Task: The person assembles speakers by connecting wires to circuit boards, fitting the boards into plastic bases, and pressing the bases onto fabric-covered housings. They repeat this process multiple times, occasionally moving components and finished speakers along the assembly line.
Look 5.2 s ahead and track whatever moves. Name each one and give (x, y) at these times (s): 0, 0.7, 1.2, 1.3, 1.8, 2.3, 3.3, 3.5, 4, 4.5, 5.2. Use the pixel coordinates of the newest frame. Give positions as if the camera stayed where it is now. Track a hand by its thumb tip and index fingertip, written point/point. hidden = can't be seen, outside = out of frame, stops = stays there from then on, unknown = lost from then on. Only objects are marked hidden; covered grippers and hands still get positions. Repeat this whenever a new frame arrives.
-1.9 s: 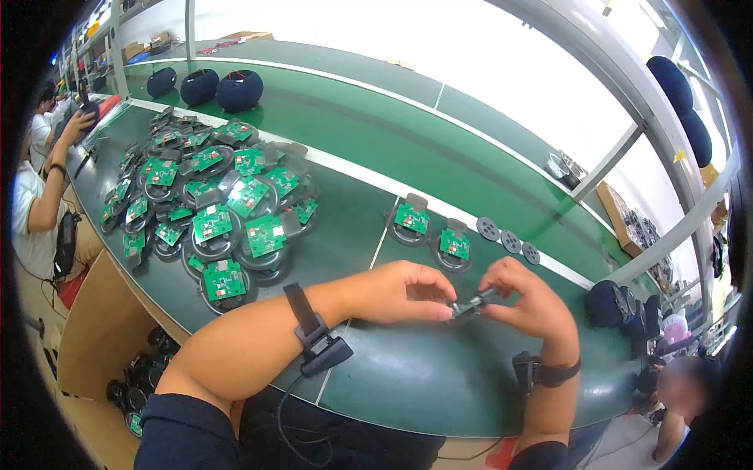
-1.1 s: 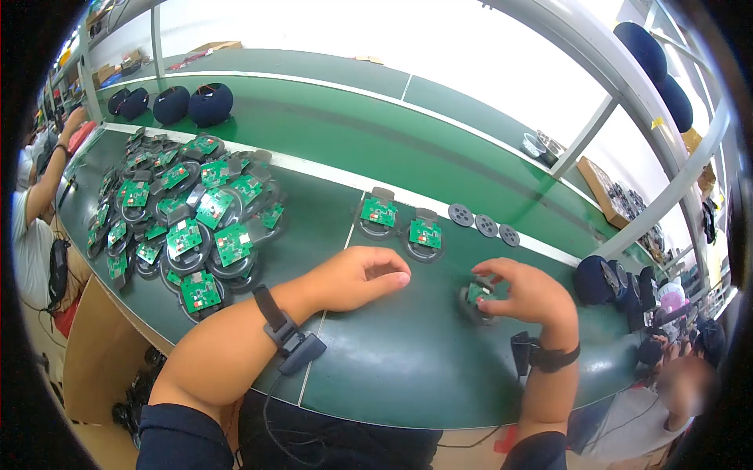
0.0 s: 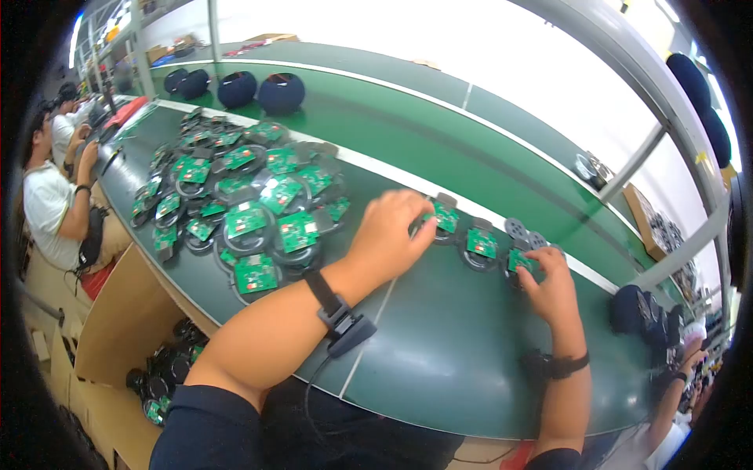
plastic base with green circuit board: hidden hidden hidden hidden (448, 258) (476, 275) (467, 288) (461, 295) (461, 307) (467, 282) (469, 297)
round gray rubber pad: hidden hidden hidden hidden (450, 261) (480, 277) (469, 288) (469, 287) (467, 284) (465, 281) (469, 298)
left hand: (430, 229)/(431, 210) (376, 200)/(379, 173) (388, 197)/(396, 173) (368, 185)/(370, 165) (441, 239)/(469, 231) (463, 250)/(477, 262) (459, 252)/(464, 278) (461, 255)/(462, 283) (471, 269)/(466, 295) (468, 293)/(470, 268) (467, 283)/(468, 273)
right hand: (522, 272)/(529, 259) (463, 329)/(462, 313) (465, 329)/(465, 313) (465, 329)/(466, 313) (462, 315)/(474, 299) (483, 284)/(499, 253) (476, 301)/(470, 275) (474, 309)/(465, 295) (468, 312)/(467, 291) (474, 283)/(489, 256) (481, 274)/(472, 272)

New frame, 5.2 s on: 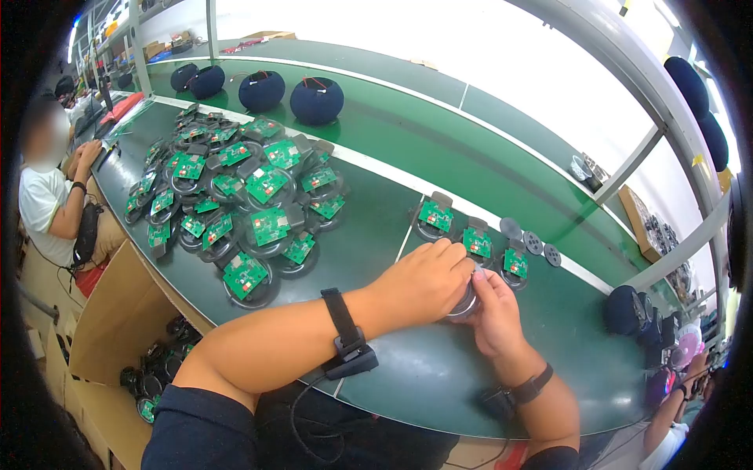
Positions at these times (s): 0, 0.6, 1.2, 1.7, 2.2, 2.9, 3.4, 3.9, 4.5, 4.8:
plastic base with green circuit board: (464, 296) (481, 284) (478, 288) (462, 311) (457, 314) (581, 270) (545, 295) (547, 279) (553, 282) (556, 283)
round gray rubber pad: (464, 297) (478, 284) hidden hidden hidden (478, 263) (474, 270) (476, 273) (515, 273) (577, 267)
left hand: (463, 282)/(464, 272) (469, 292)/(478, 265) (468, 288)/(474, 274) (465, 290)/(460, 281) (469, 294)/(458, 289) (462, 271)/(470, 257) (458, 272)/(466, 263) (458, 275)/(469, 264) (470, 309)/(507, 292) (467, 311)/(502, 286)
right hand: (476, 273)/(467, 271) (490, 268)/(486, 259) (486, 273)/(476, 258) (471, 282)/(462, 270) (471, 285)/(459, 272) (571, 264)/(584, 265) (538, 305)/(552, 286) (539, 278)/(560, 281) (533, 266)/(525, 262) (590, 260)/(585, 261)

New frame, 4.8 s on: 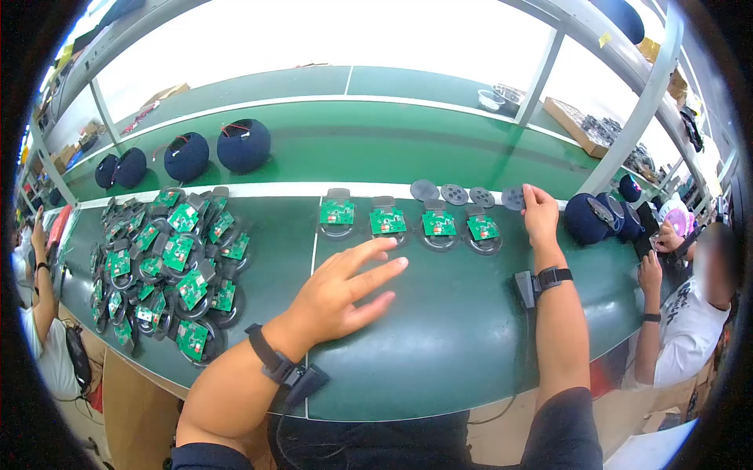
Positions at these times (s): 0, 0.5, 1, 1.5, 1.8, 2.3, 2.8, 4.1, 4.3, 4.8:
plastic base with green circuit board: (482, 230) (482, 230) (482, 230) hidden hidden hidden hidden (494, 227) (484, 225) (347, 266)
navy fabric-covered speaker housing: (244, 146) (244, 146) (244, 146) (244, 146) (237, 147) (254, 148) (345, 231) (387, 328) stops
left hand: (385, 298)/(405, 263) (388, 303)/(406, 273) (391, 304)/(406, 274) (377, 269)/(364, 267) (309, 239)/(291, 241) (282, 218)/(271, 217) (335, 243)/(307, 226) (330, 244)/(335, 236) (320, 251)/(321, 227) (329, 249)/(320, 216)
right hand: (525, 186)/(522, 189) (525, 198)/(527, 195) (527, 192)/(529, 184) (294, 169)/(281, 147) (248, 165)/(250, 135) (269, 169)/(261, 139) (370, 286)/(356, 236) (485, 244)/(503, 232) (482, 263)/(509, 209) (416, 312)/(447, 300)

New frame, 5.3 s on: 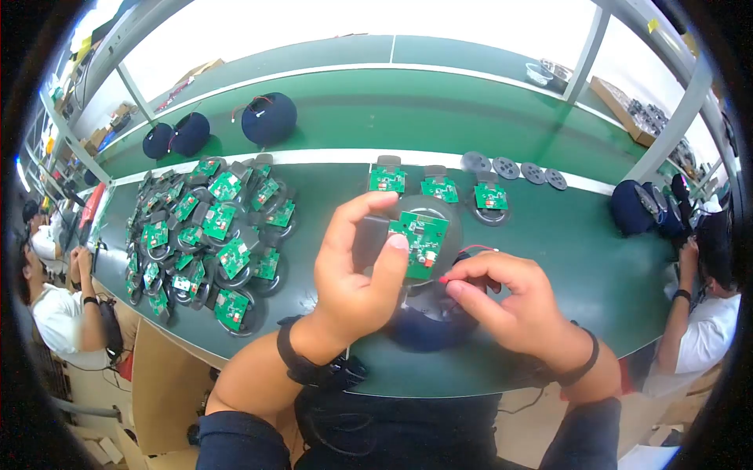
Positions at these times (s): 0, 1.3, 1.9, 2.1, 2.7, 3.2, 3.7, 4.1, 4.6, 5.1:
plastic base with green circuit board: (415, 243) (435, 253) (441, 256) (440, 252) (423, 264) (420, 256) (421, 260) (444, 263) stops
left hand: (396, 239)/(386, 196) (416, 257)/(399, 209) (431, 259)/(407, 209) (427, 258)/(407, 208) (398, 269)/(384, 220) (397, 257)/(383, 214) (400, 256)/(387, 216) (426, 274)/(414, 227) (433, 273)/(408, 222) (439, 271)/(417, 225)
right hand: (456, 290)/(452, 283) (464, 275)/(464, 274) (464, 278)/(465, 271) (469, 267)/(472, 268) (483, 246)/(476, 234) (483, 247)/(471, 228) (476, 268)/(470, 257) (479, 279)/(476, 273) (478, 280)/(475, 278) (474, 276)/(471, 274)

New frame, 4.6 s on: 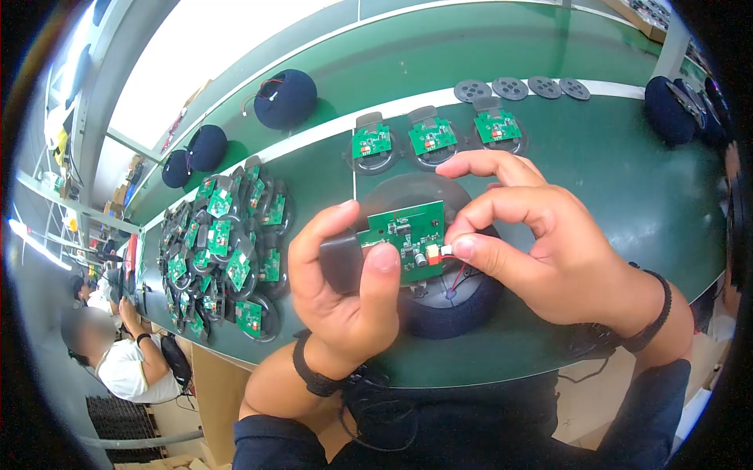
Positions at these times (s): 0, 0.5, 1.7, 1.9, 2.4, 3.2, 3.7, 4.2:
plastic base with green circuit board: (406, 239) (407, 232) (423, 235) (409, 227) (404, 221) (410, 237) (419, 225) (410, 214)
left hand: (388, 258)/(339, 199) (393, 255)/(349, 199) (414, 253)/(370, 199) (402, 249)/(361, 194) (377, 217)/(354, 170) (382, 271)/(338, 203) (402, 240)/(369, 173) (380, 200)/(352, 151)
right hand: (468, 252)/(465, 248) (462, 246)/(459, 243) (466, 255)/(464, 246) (460, 252)/(457, 241) (458, 254)/(453, 239) (453, 250)/(477, 213) (451, 255)/(451, 215) (467, 231)/(437, 202)

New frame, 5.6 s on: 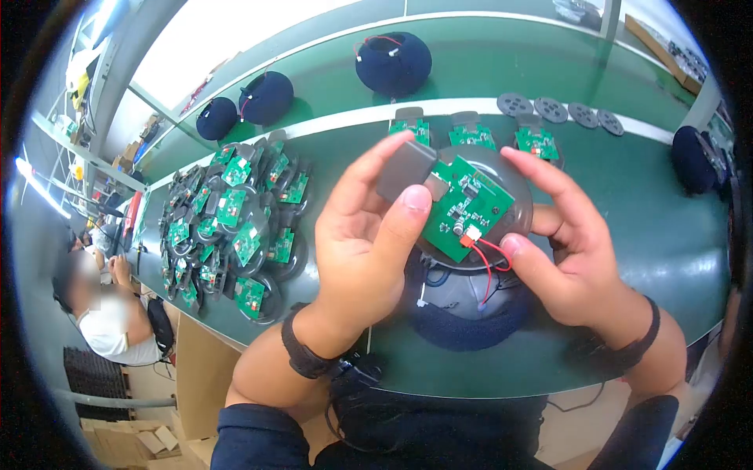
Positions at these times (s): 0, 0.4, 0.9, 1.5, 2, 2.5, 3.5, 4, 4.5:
plastic base with green circuit board: (467, 206) (470, 201) (497, 248) (502, 221) (508, 214) (464, 272) (553, 35) (582, 46) (582, 46)
navy fabric-covered speaker housing: (468, 291) (468, 291) (468, 291) (468, 291) (468, 291) (459, 283) (554, 57) (577, 65) (577, 65)
left hand: (420, 196)/(402, 135) (413, 220)/(400, 155) (437, 262)/(446, 240) (374, 174)/(413, 176) (354, 143)/(377, 167) (374, 149)/(385, 155) (339, 135)/(348, 137) (346, 134)/(356, 136) (349, 134)/(357, 135)
right hand: (510, 249)/(511, 152) (526, 241)/(518, 166) (508, 315)/(488, 197) (541, 261)/(499, 146) (548, 272)/(499, 147) (477, 337)/(445, 231) (536, 51)/(567, 22) (606, 109)/(621, 82) (605, 120)/(619, 99)

